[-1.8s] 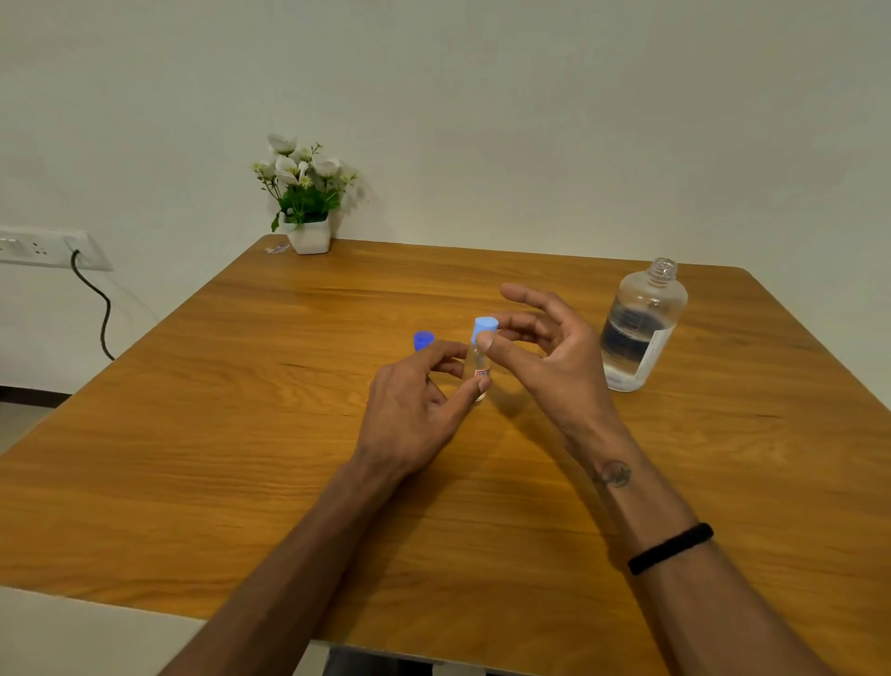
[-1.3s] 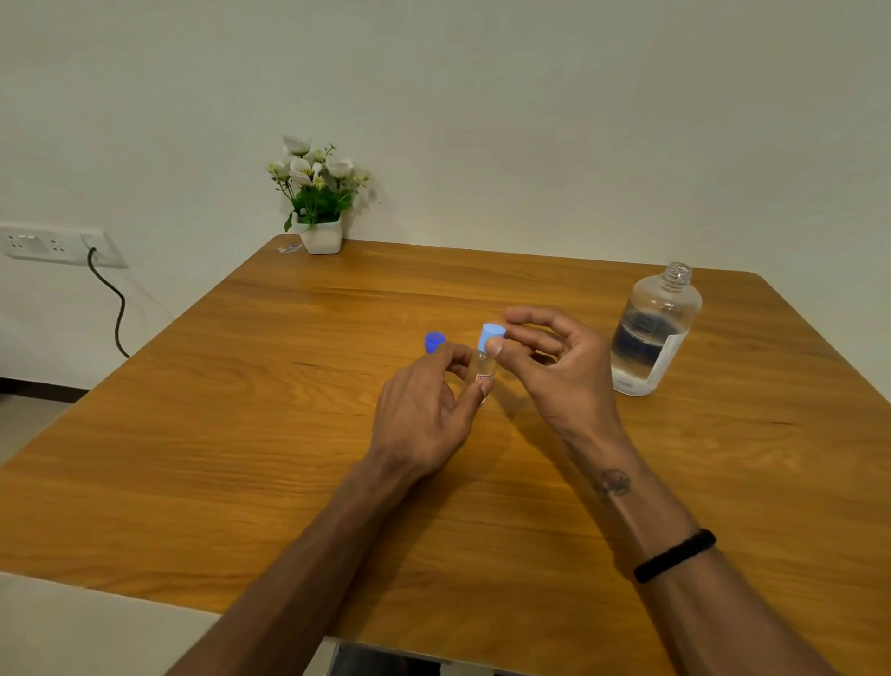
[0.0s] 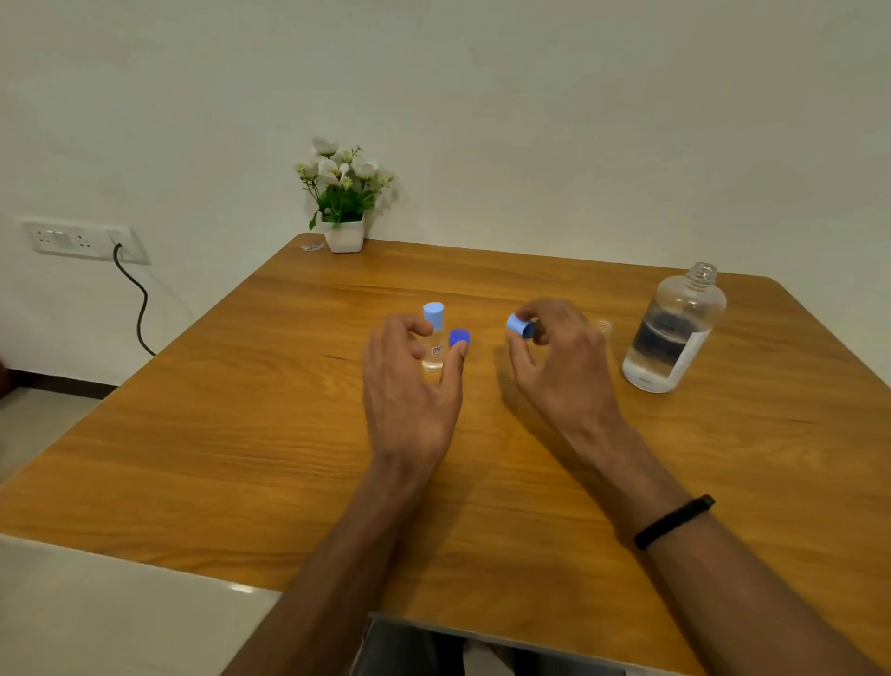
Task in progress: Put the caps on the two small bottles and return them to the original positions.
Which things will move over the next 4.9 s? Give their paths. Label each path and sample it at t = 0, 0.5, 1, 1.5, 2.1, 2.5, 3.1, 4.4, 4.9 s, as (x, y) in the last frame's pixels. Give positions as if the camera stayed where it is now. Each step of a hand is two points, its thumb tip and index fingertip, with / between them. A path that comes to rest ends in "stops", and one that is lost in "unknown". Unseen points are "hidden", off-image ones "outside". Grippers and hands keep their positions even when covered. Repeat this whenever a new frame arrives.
small clear bottle: (601, 339) (587, 364) (581, 343) (570, 337) (574, 330) (571, 325) (568, 324) (587, 338) (574, 342)
light blue cap: (521, 326) (615, 293) (600, 295) (591, 299) (589, 290) (585, 286) (579, 286) (594, 302) (586, 305)
left hand: (463, 346)/(431, 329) (599, 373)/(576, 328) (592, 348)/(579, 327) (585, 334)/(567, 311) (589, 321)/(568, 314) (585, 318)/(567, 306) (580, 316)/(563, 301) (591, 344)/(597, 337) (577, 344)/(577, 337)
right hand: (515, 334)/(520, 314) (608, 302)/(618, 272) (598, 302)/(607, 283) (598, 302)/(601, 284) (579, 301)/(602, 276) (589, 296)/(621, 260) (591, 299)/(617, 257) (607, 299)/(606, 276) (588, 305)/(598, 285)

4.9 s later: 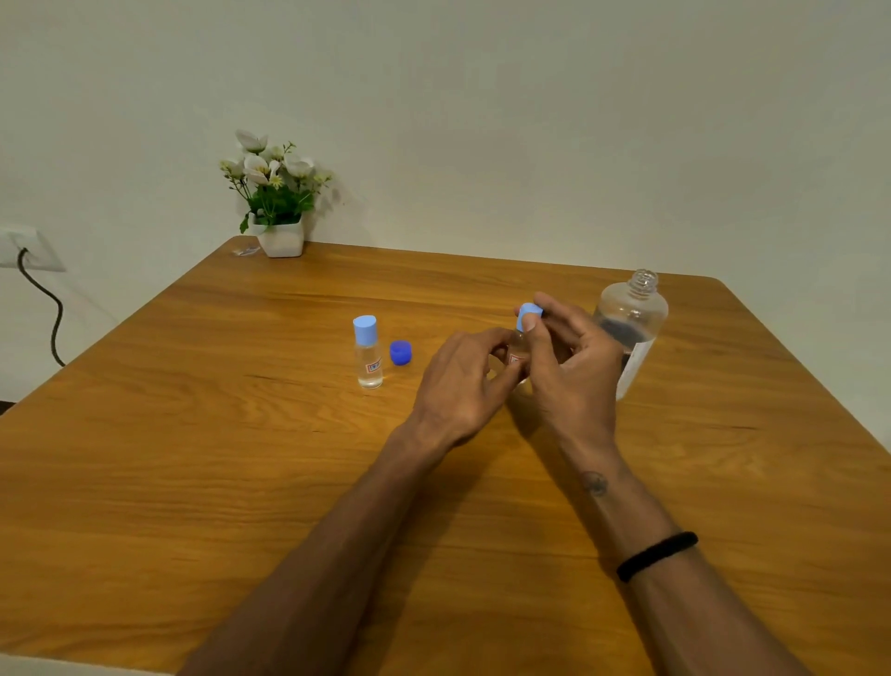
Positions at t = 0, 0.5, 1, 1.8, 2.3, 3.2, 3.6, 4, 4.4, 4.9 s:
small clear bottle: (519, 354) (503, 357) stops
light blue cap: (529, 316) (513, 323) stops
dark blue cap: (401, 353) (401, 353) (437, 346) (470, 366) (602, 266) (535, 282) (429, 62) (353, 121) (338, 166) (335, 163)
large clear bottle with label: (629, 332) (629, 332) (629, 332) (629, 332) (609, 383) (506, 422) (428, 223) (361, 200) (343, 216) (341, 217)
left hand: (522, 357)/(524, 348) (497, 362)/(493, 335) (449, 383)/(450, 350) (486, 363)/(466, 335) (625, 261)/(584, 246) (523, 285)/(523, 252) (403, 90)/(364, 7) (356, 237)/(336, 196) (338, 236)/(323, 216) (328, 290)/(321, 260)
right hand: (531, 316)/(541, 294) (507, 339)/(524, 309) (503, 336)/(535, 301) (584, 338)/(673, 289) (572, 378)/(634, 314) (464, 422)/(518, 330) (376, 188)/(439, 139) (327, 190)/(367, 162) (313, 217)/(348, 196) (355, 205)/(385, 177)

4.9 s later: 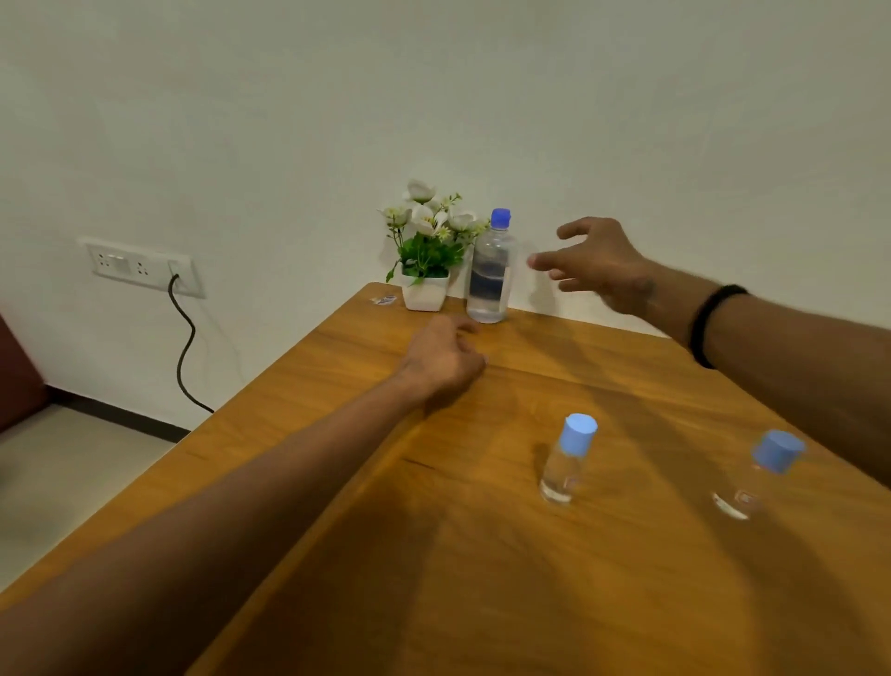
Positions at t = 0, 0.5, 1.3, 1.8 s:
small clear bottle: (562, 474) (567, 476) (875, 370) outside
light blue cap: (578, 433) (575, 431) (889, 333) outside
small clear bottle: (746, 489) (756, 492) outside outside
light blue cap: (778, 450) (791, 453) outside outside
left hand: (487, 359)/(477, 323) (607, 496)/(576, 419) outside/(865, 332) outside/(890, 345)
right hand: (529, 266)/(558, 237) (820, 527)/(779, 437) outside outside

